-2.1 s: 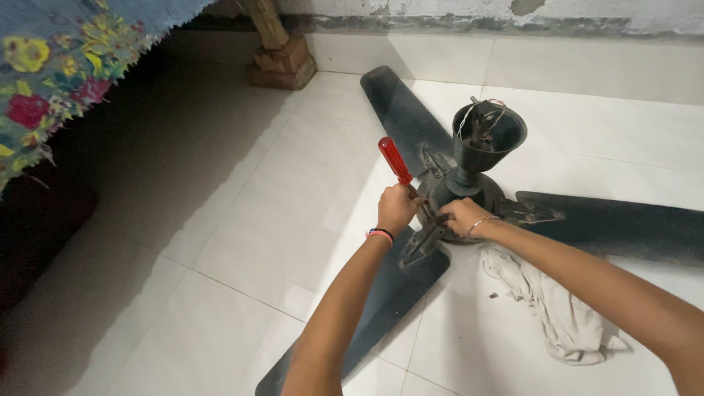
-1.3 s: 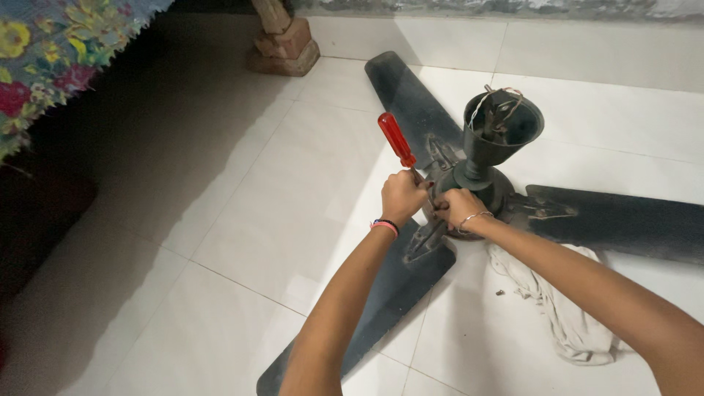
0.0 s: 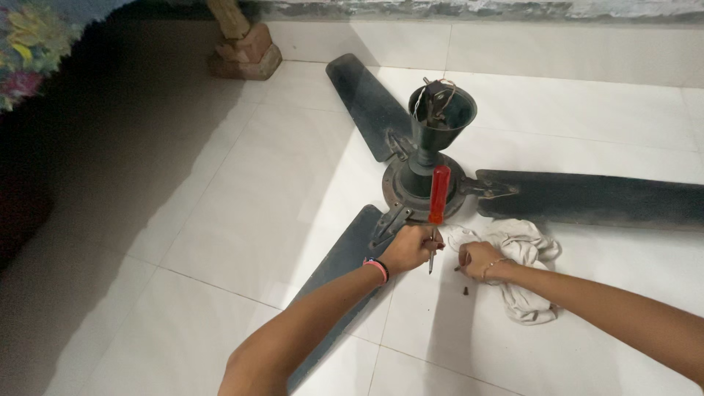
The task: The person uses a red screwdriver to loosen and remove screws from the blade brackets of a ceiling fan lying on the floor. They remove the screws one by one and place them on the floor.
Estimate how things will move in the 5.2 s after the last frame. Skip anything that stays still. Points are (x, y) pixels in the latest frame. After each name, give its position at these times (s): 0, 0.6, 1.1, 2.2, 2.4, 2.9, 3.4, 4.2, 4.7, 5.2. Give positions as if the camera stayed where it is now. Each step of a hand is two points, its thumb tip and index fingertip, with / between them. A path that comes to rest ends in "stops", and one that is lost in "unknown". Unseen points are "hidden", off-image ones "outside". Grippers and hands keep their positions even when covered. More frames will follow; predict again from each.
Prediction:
red-handled screwdriver: (437, 213) (440, 216) (445, 196) (488, 129) (483, 132) (483, 133) (484, 133) (484, 129) (478, 130) (477, 130)
left hand: (433, 245)/(438, 244) (435, 245)/(439, 246) (441, 224)/(445, 223) (478, 156)/(480, 157) (477, 157)/(479, 157) (475, 159)/(476, 158) (478, 158)/(477, 159) (475, 157)/(475, 158) (475, 154)/(475, 148) (476, 155)/(473, 155)
right hand: (466, 271)/(465, 264) (464, 275)/(460, 260) (466, 246)/(461, 244) (491, 104)/(507, 99) (483, 107)/(499, 99) (485, 109)/(501, 102) (485, 111)/(498, 102) (487, 107)/(493, 85) (487, 109)/(480, 97) (477, 106)/(491, 95)

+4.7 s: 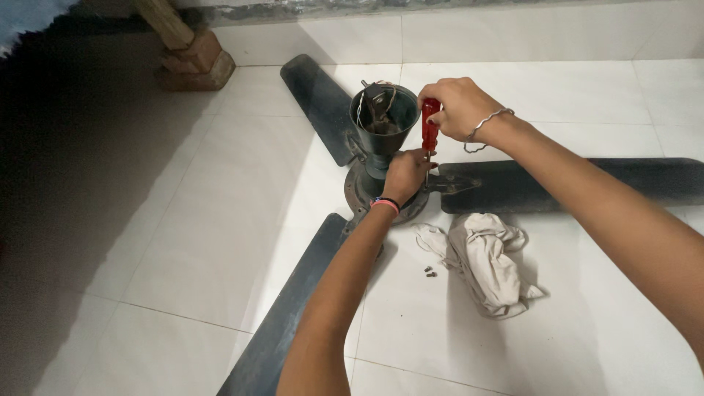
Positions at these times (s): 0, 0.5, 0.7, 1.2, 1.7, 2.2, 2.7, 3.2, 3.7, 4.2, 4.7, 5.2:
red-handled screwdriver: (429, 140) (428, 140) (429, 142) (426, 141) (443, 147) (438, 142) (438, 142) (438, 143) (436, 145) stops
left hand: (431, 163)/(431, 156) (432, 164)/(429, 164) (436, 166)/(428, 165) (429, 163)/(428, 162) (446, 171)/(431, 168) (436, 163)/(434, 158) (434, 163)/(433, 159) (435, 163)/(434, 162) (431, 163)/(434, 159) stops
right hand: (433, 120)/(425, 107) (421, 119)/(435, 106) (420, 119)/(430, 109) (423, 118)/(423, 102) (429, 114)/(453, 110) (432, 114)/(446, 108) (427, 115)/(446, 112) (424, 115)/(445, 114) (424, 115)/(444, 113) (426, 115)/(446, 114) (420, 123)/(440, 115) (414, 131)/(442, 118)

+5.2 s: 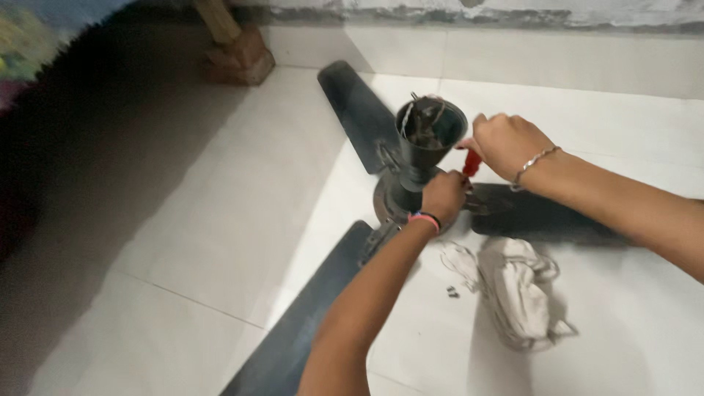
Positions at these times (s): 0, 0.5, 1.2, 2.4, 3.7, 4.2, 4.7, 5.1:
left hand: (466, 185)/(463, 185) (468, 186)/(463, 186) (472, 184)/(467, 180) (474, 184)/(468, 180) (475, 185)/(471, 177) (469, 181)/(466, 177) (468, 179)/(468, 173) (469, 179)/(468, 171)
right hand: (456, 148)/(486, 137) (468, 141)/(470, 139) (479, 139)/(474, 132) (485, 137)/(477, 128) (482, 140)/(476, 133) (479, 134)/(482, 124) (481, 138)/(478, 121) (479, 141)/(471, 129)

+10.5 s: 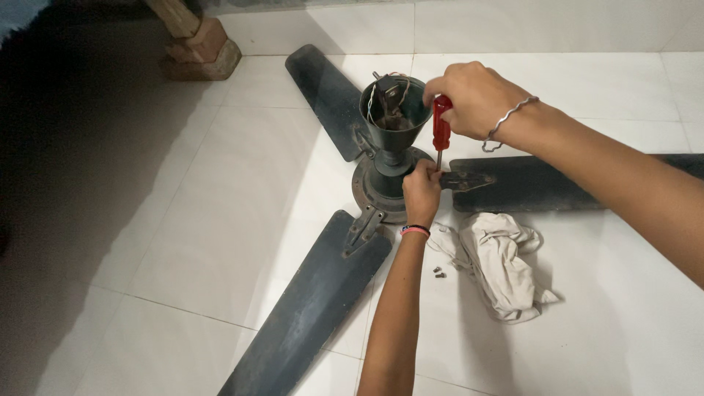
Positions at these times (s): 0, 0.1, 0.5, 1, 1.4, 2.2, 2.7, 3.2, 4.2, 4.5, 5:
red-handled screwdriver: (441, 140) (439, 138) (439, 139) (433, 146) (430, 149) (439, 143) (435, 144) (432, 144) (441, 151) (454, 160) (454, 125)
small metal screw: hidden hidden hidden hidden hidden hidden hidden hidden (454, 269) (443, 272) (439, 269)
left hand: (437, 171)/(434, 167) (437, 170)/(434, 168) (439, 170)/(437, 165) (444, 173)/(434, 171) (444, 174)/(432, 176) (437, 171)/(436, 167) (439, 171)/(434, 168) (440, 177)/(436, 175) (443, 202)/(443, 199) (448, 205)/(448, 204) (446, 169)/(447, 167)
right hand: (451, 112)/(433, 102) (445, 109)/(436, 91) (460, 106)/(436, 98) (438, 122)/(441, 102) (420, 136)/(431, 116) (448, 122)/(434, 114) (428, 127)/(427, 115) (470, 159)/(462, 163) (459, 271)/(456, 269) (451, 269)/(447, 267) (468, 133)/(460, 108)

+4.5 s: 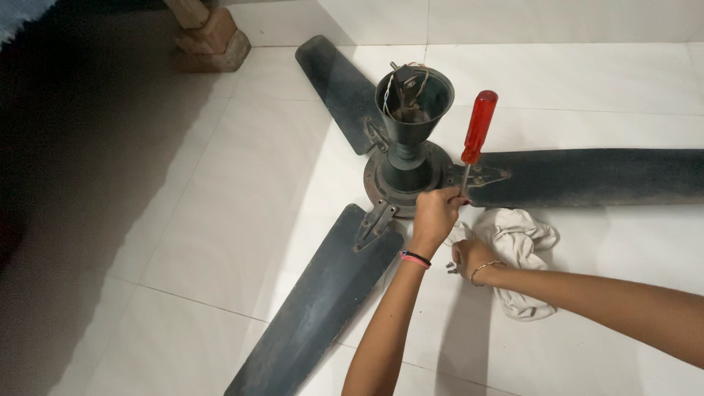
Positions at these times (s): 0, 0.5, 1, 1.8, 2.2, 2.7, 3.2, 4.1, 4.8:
red-handled screwdriver: (472, 151) (473, 115) (475, 106) (470, 111) stops
dark fan blade: (598, 177) (598, 177) (598, 177) (598, 177) (598, 177) (598, 177) (598, 177) (591, 141) (589, 137)
left hand: (464, 197)/(465, 196) (463, 160)/(464, 158) (457, 142)/(458, 142) (454, 147)/(457, 142) (452, 151)/(458, 145) (450, 151)/(457, 150) (449, 149)/(456, 147) (450, 153)/(455, 148) (453, 149)/(459, 143)
right hand: (464, 262)/(459, 260) (490, 122)/(481, 97) (492, 78)/(487, 64) (476, 86)/(485, 69) (469, 83)/(489, 72) (463, 94)/(484, 79) (472, 87)/(482, 74) (476, 88)/(488, 73) (485, 84)/(471, 72)

